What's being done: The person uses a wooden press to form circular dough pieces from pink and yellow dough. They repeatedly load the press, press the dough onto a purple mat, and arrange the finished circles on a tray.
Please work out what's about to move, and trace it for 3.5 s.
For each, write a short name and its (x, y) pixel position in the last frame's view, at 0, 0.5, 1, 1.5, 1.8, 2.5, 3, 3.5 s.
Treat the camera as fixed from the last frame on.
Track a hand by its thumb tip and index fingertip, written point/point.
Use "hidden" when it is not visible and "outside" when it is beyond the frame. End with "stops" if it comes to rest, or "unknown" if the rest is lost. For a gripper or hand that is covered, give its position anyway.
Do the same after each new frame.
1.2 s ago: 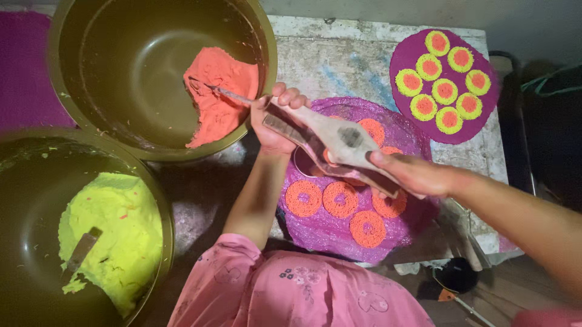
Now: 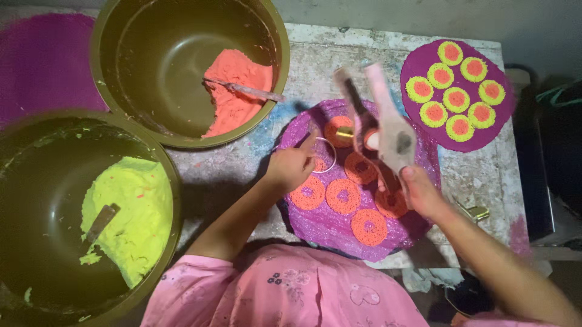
wooden dough press: (382, 141) (474, 203) (519, 228) (501, 218) (481, 215) (352, 193) (340, 169) (329, 172)
small orange dough scrap: (317, 164) (317, 164) (311, 145) hidden hidden hidden hidden hidden
left hand: (315, 162)/(317, 141) (315, 155)/(313, 145) (311, 136)/(319, 133) (279, 146)/(280, 129) (284, 166)/(284, 152) (263, 135)/(300, 124) (263, 133)/(268, 126) (259, 130)/(266, 133)
right hand: (407, 168)/(379, 175) (478, 256)/(445, 199) (509, 284)/(482, 217) (498, 276)/(473, 207) (489, 271)/(446, 217) (388, 199)/(366, 216) (372, 172)/(370, 206) (354, 179)/(364, 210)

